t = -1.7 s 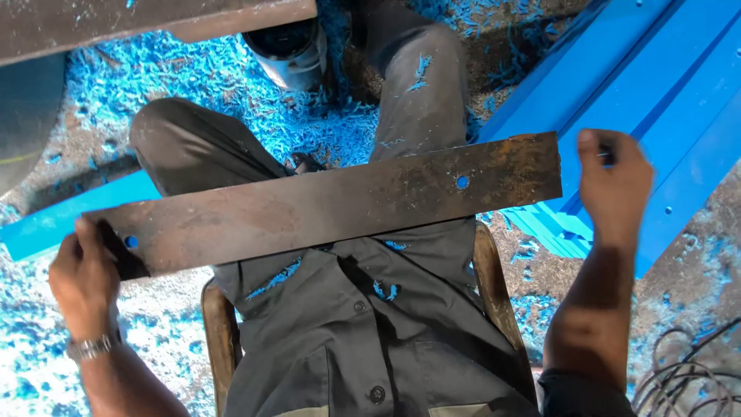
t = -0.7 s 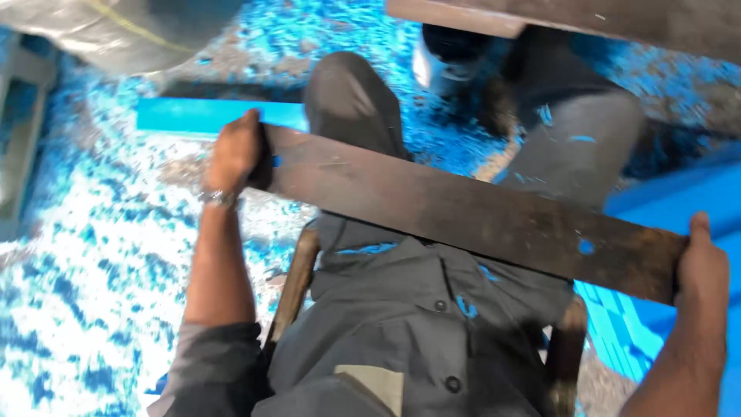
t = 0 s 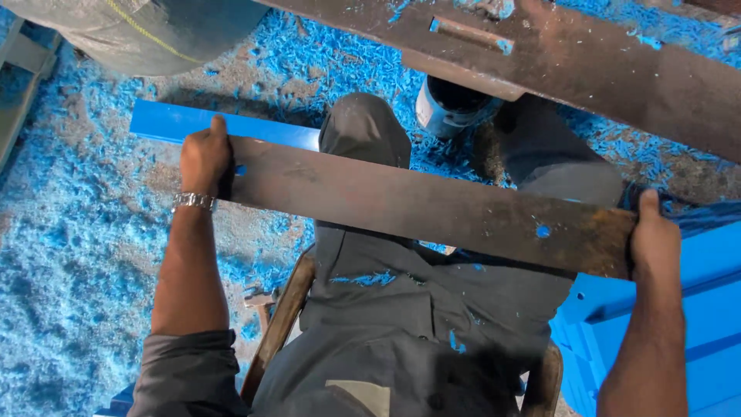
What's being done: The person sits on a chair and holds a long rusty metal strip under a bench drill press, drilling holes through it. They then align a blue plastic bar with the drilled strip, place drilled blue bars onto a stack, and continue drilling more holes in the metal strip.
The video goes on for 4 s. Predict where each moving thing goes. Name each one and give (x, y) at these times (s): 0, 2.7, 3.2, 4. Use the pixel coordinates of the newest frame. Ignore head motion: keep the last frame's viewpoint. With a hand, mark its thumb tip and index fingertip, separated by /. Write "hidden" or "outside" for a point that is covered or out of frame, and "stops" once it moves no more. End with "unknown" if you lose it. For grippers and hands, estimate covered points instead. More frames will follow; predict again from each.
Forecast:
rusty metal strip paired with blue plastic bar: (423, 207) (376, 85) (378, 79) (375, 73)
left hand: (218, 126)/(219, 138) (453, 83)/(465, 3) (454, 75)/outside (455, 71)/outside
right hand: (648, 193)/(638, 225) outside (674, 17)/outside (645, 12)/outside

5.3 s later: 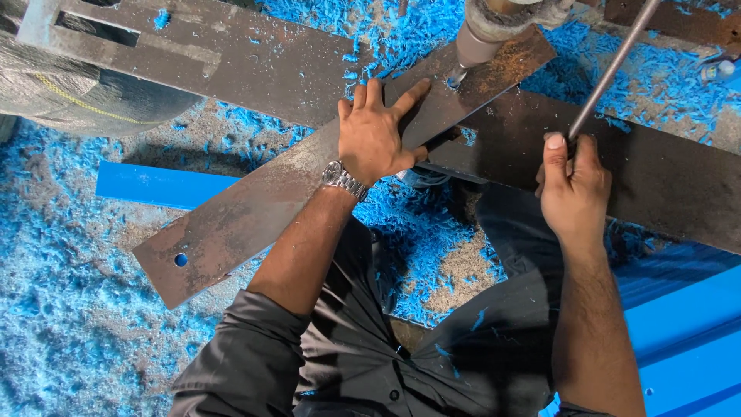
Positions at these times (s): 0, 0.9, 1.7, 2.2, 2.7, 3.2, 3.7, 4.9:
drill press feed handle: (613, 70) (616, 57) (613, 51) (612, 39) (617, 18) outside (667, 18) (667, 10)
right hand: (551, 137)/(549, 149) (547, 117)/(559, 117) (548, 103)/(576, 102) (549, 79)/(594, 77) (557, 49)/(600, 51) (583, 40)/(587, 36) (601, 18)/outside (648, 24)/(654, 42)

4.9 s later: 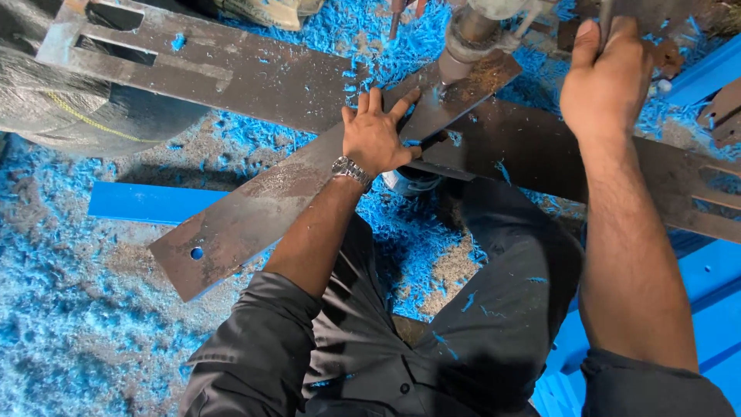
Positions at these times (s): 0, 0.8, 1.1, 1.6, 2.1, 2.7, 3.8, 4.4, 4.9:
drill press feed handle: (607, 17) (604, 26) (599, 18) (592, 22) (597, 20) (595, 23) (597, 28) (599, 30) (599, 20)
right hand: (594, 29)/(600, 43) (592, 30)/(592, 48) (585, 31)/(587, 44) (584, 32)/(586, 45) (582, 32)/(582, 40) (580, 27)/(586, 26) (576, 33)/(563, 54) (582, 26)/(569, 52) (591, 9)/(578, 8)

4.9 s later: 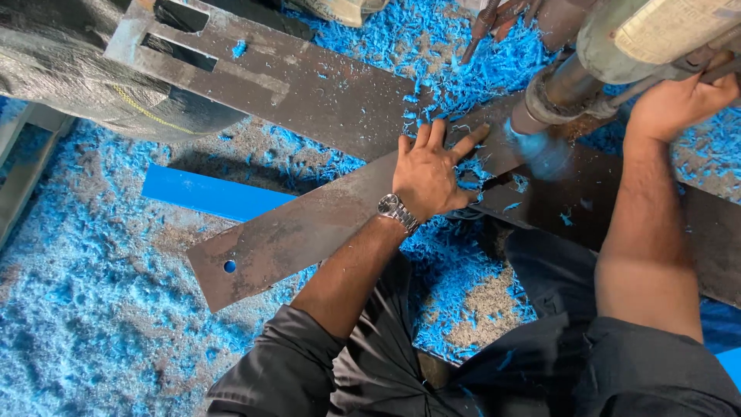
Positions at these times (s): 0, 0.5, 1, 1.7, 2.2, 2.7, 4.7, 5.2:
rusty metal strip paired with blue plastic bar: (390, 192) (393, 196) (389, 204) (393, 291) (414, 367) (403, 359) outside outside
drill press feed handle: (718, 70) (699, 100) (715, 99) (667, 177) stops
left hand: (473, 200)/(486, 125) (476, 204)/(489, 131) (472, 215)/(484, 141) (461, 335)/(510, 284) outside/(545, 404) outside outside outside

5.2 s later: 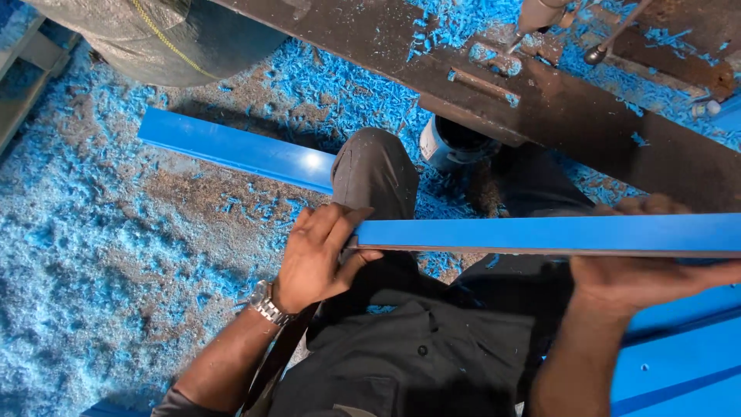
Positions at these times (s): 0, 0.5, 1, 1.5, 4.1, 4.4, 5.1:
rusty metal strip paired with blue plastic bar: (579, 236) (463, 199) (397, 179) (403, 161) (377, 158) stops
drill press feed handle: (619, 30) (619, 30) (619, 30) (619, 30) hidden (703, 12) (666, 34)
left hand: (378, 258)/(369, 211) (297, 216)/(269, 214) (237, 189)/(213, 205) (266, 173)/(250, 176) (489, 124)/(485, 56) stops
right hand: (705, 270)/(668, 222) (518, 204)/(489, 185) (451, 182)/(432, 168) (436, 173)/(422, 162) unknown

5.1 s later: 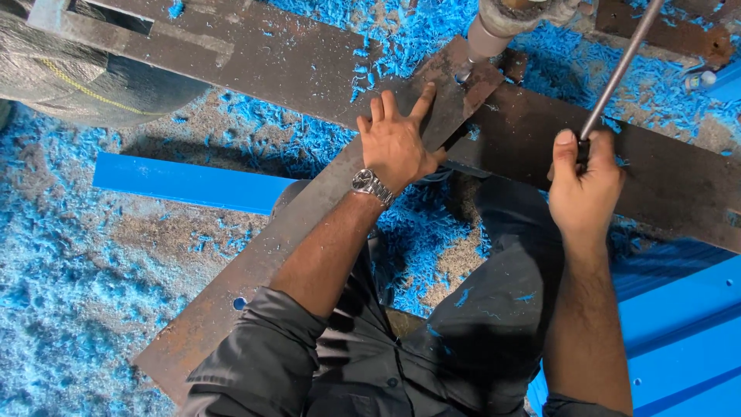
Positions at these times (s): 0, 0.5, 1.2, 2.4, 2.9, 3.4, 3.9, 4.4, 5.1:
drill press feed handle: (621, 67) (613, 59) (611, 59) (616, 30) (630, 10) (664, 20) (669, 35) outside (672, 8)
right hand: (563, 134)/(570, 145) (552, 119)/(556, 134) (552, 104)/(561, 113) (559, 65)/(596, 68) (576, 36)/(582, 52) (635, 23)/(635, 19) outside/(633, 37) (666, 17)/(644, 30) (651, 12)/(631, 31)

